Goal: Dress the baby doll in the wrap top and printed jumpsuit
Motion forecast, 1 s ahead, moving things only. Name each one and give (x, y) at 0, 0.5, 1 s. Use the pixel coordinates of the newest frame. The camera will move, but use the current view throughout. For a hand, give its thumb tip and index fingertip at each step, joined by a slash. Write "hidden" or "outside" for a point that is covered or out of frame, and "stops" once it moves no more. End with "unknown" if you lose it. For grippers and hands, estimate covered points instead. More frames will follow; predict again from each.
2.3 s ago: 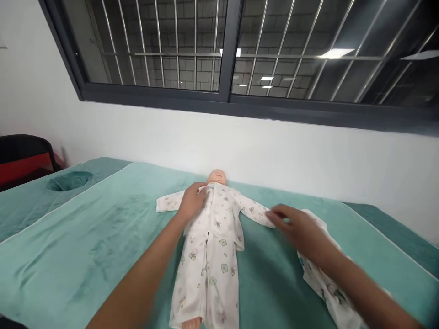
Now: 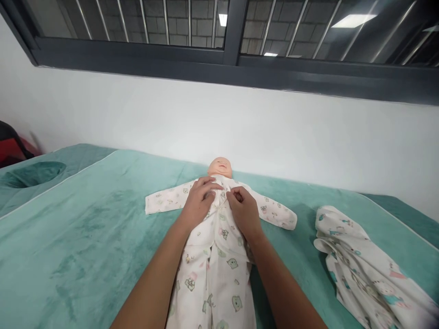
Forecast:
left hand: (214, 194)/(224, 192) (218, 207)/(221, 209) (217, 208)/(221, 211)
right hand: (230, 195)/(231, 199) (220, 217)/(224, 222) (229, 211)/(227, 216)

